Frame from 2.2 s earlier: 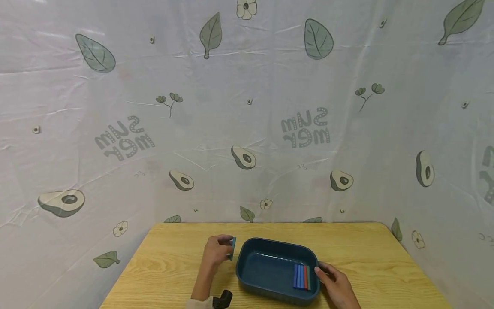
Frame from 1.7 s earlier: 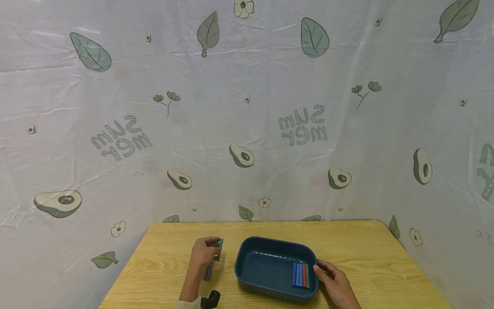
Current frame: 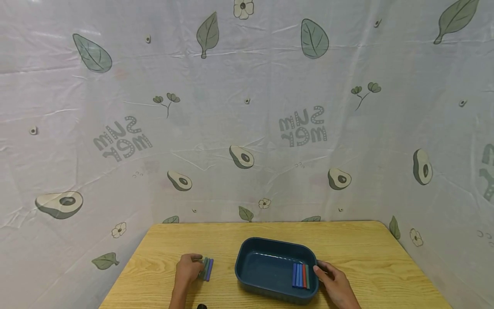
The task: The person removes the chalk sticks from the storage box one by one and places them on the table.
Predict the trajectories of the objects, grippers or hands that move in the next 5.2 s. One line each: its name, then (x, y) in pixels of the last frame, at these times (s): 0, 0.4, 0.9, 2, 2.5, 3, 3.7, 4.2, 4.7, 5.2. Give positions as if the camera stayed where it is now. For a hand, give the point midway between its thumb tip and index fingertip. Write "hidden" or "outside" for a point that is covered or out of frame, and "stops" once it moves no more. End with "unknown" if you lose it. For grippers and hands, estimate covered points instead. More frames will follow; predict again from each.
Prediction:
left hand: (206, 263) (206, 262) (209, 258) (238, 243) (250, 240) (268, 245) (284, 254) (293, 258) (296, 261) (297, 267)

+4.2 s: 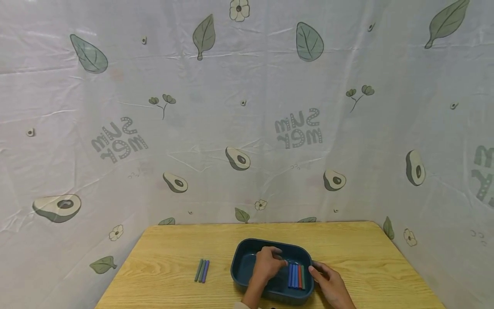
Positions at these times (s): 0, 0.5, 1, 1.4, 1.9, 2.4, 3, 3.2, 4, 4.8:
dark blue chalk stick: (290, 276) (290, 276) (290, 275) (290, 275) (290, 274) (289, 274) (281, 260) (277, 257) (255, 252) (230, 254)
left hand: (290, 259) (292, 262) (294, 268) (295, 271) (294, 271) (293, 270) (287, 256) (282, 253) (260, 248) (236, 249)

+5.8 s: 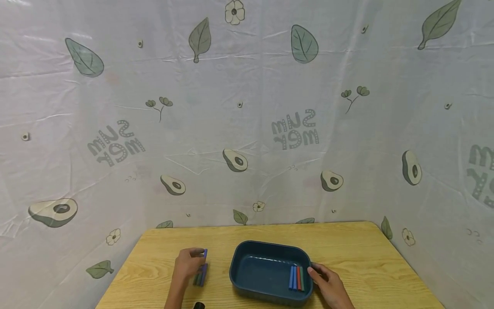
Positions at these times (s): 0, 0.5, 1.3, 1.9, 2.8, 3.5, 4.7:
dark blue chalk stick: (204, 259) (195, 266) (194, 271) (194, 272) hidden (194, 272) (194, 272)
left hand: (209, 255) (200, 262) (198, 267) (198, 267) (213, 255) (243, 245) (287, 258)

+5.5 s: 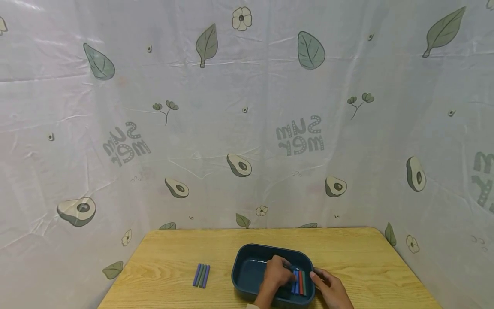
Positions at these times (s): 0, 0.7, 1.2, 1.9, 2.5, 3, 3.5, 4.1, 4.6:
light blue chalk stick: (293, 282) (293, 281) (292, 279) (285, 268) (272, 261) (260, 259) (245, 258) (227, 260) (211, 263)
left hand: (298, 273) (300, 276) (298, 274) (291, 265) (277, 256) (265, 254) (249, 254) (233, 255) (216, 259)

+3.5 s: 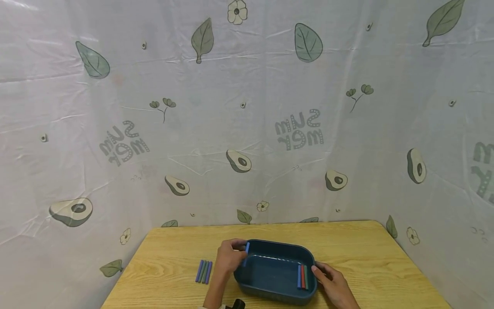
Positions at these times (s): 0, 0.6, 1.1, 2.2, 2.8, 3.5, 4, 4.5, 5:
light blue chalk stick: (246, 254) (229, 257) (212, 260) (196, 272) stops
left hand: (251, 250) (234, 252) (218, 256) (199, 267) (201, 262) (212, 254) (231, 250) (247, 248) (264, 251)

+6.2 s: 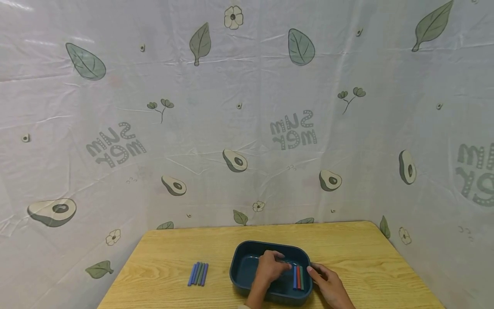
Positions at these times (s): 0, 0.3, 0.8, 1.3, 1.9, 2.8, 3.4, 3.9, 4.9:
light blue chalk stick: (295, 276) (295, 276) (295, 276) (296, 273) (295, 272) (288, 263) (271, 257) (257, 254) (227, 257)
left hand: (293, 262) (296, 266) (299, 263) (301, 266) (300, 266) (293, 258) (277, 252) (262, 249) (233, 251)

